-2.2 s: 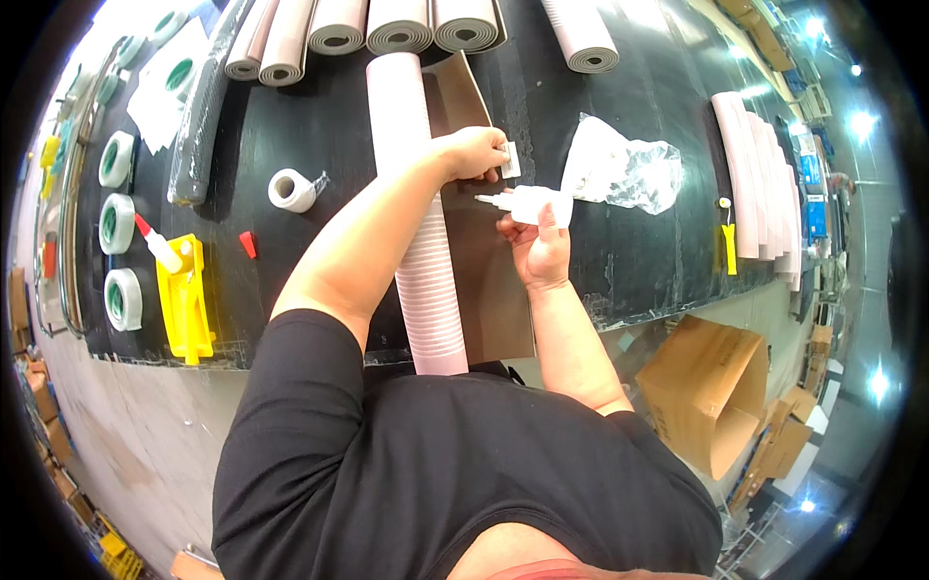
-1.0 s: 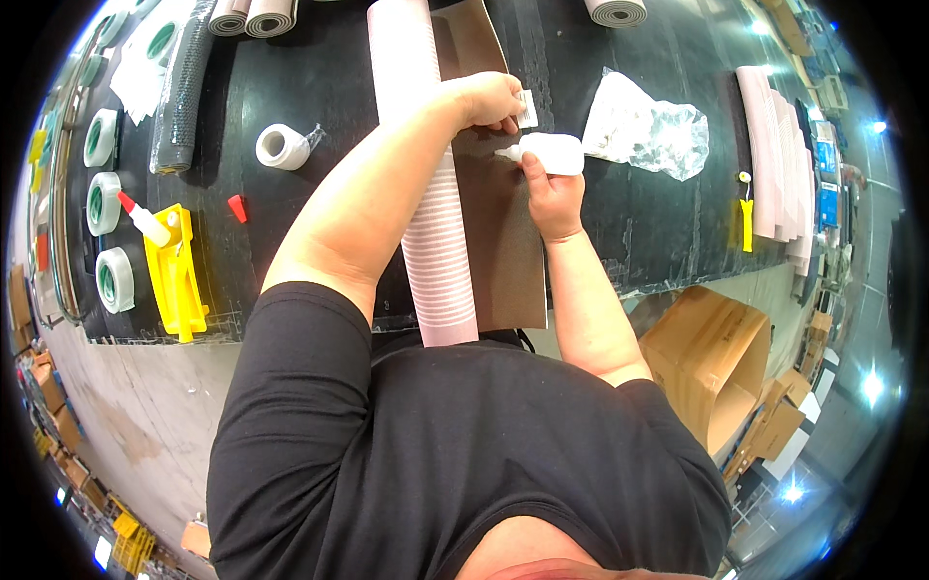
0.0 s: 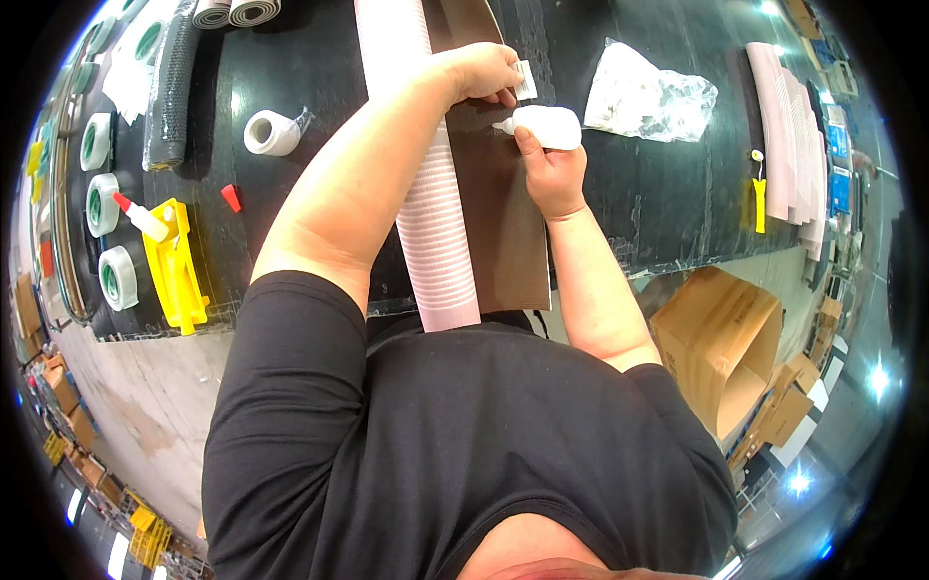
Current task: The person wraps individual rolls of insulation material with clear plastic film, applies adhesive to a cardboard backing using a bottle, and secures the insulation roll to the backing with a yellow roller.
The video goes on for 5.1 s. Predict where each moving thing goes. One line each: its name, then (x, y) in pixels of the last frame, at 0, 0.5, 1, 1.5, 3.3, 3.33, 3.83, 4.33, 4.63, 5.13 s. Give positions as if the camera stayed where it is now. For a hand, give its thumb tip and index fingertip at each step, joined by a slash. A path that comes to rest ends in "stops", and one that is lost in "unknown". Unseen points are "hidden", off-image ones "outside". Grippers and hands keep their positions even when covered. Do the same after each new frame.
white glue bottle: (544, 126) (550, 137) (549, 131) (550, 131) (550, 149) (549, 149) (548, 155) (559, 156) stops
right hand: (517, 130)/(522, 119) (523, 139)/(525, 134) (523, 133)/(526, 123) (520, 132)/(526, 123) (518, 151)/(523, 141) (518, 151)/(523, 141) (516, 156)/(523, 148) (529, 154)/(534, 151) stops

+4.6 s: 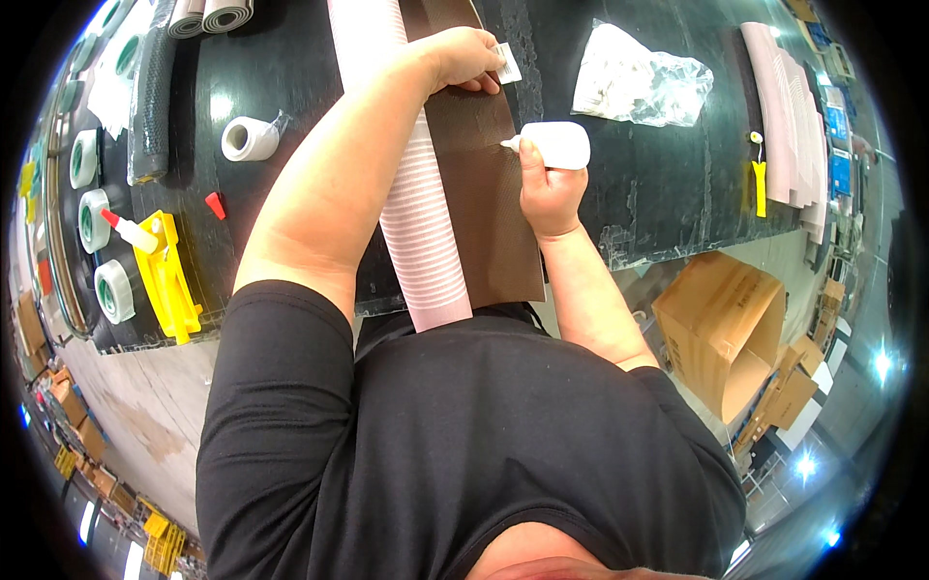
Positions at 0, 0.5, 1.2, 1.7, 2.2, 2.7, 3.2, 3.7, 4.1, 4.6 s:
white glue bottle: (553, 145) (550, 143) (547, 141) (536, 134) (600, 149) (636, 164) (626, 162) (635, 200) stops
right hand: (522, 142)/(525, 138) (516, 142)/(521, 135) (514, 140)/(522, 133) (503, 138)/(511, 126) (611, 160)/(596, 122) (647, 188)/(631, 148) (608, 169)/(634, 160) (608, 197)/(636, 187) (608, 192)/(635, 181) (476, 204)/(477, 193)

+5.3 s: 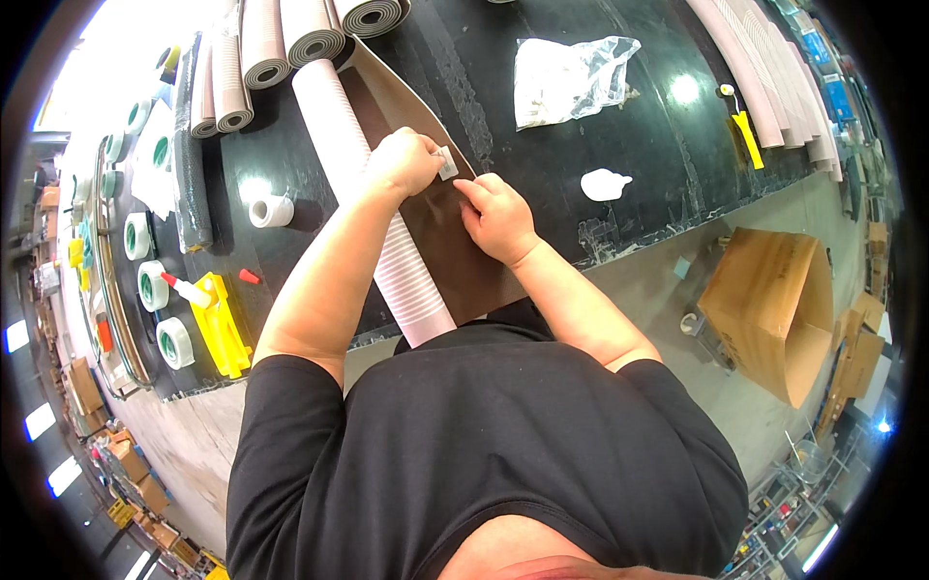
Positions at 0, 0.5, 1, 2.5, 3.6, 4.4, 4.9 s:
yellow-handled roller: (743, 130) (743, 130) (743, 130) (743, 130) (744, 127) (498, 207) (489, 194)
pink ribbed roll with brown backing: (392, 203) (392, 203) (391, 202) (389, 196) (390, 195) (414, 187) (419, 184)
left hand: (438, 159)/(432, 158) (440, 158)/(432, 155) (436, 160)/(430, 156) (434, 163)/(446, 151) (399, 157)/(435, 141) (406, 141)/(438, 127) (421, 134)/(440, 123)
right hand: (466, 205)/(458, 188) (460, 205)/(449, 181) (456, 208)/(451, 182) (458, 212)/(455, 182) (739, 132)/(745, 141) (498, 245)/(507, 203) (492, 224)/(489, 186)

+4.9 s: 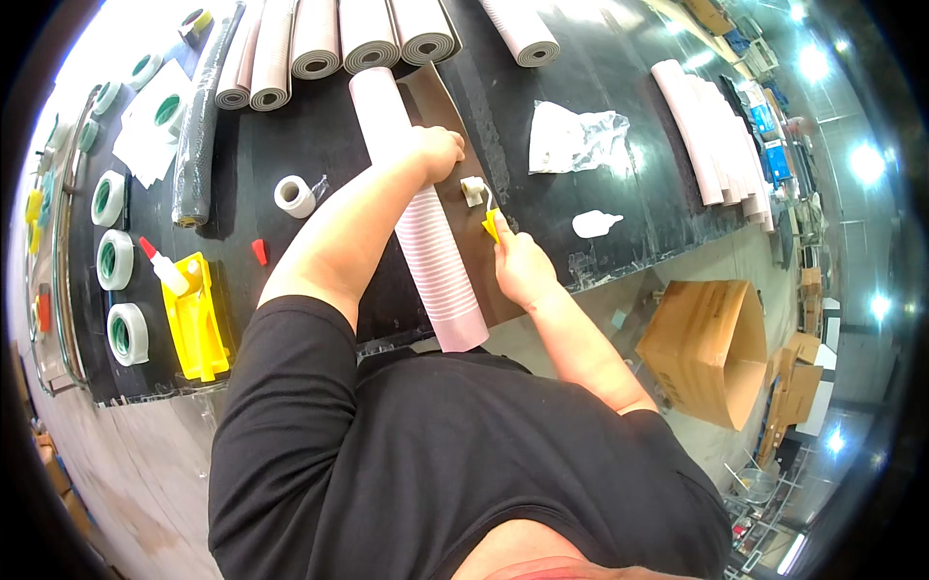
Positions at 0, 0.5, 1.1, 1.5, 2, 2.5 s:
yellow-handled roller: (492, 225) (484, 210) (485, 217) (484, 212) (492, 215) (486, 207)
right hand: (497, 250)/(497, 217) (491, 234)/(492, 203) (491, 245)/(492, 210) (489, 230)/(492, 204) (497, 241)/(498, 208) (496, 222)/(494, 203)

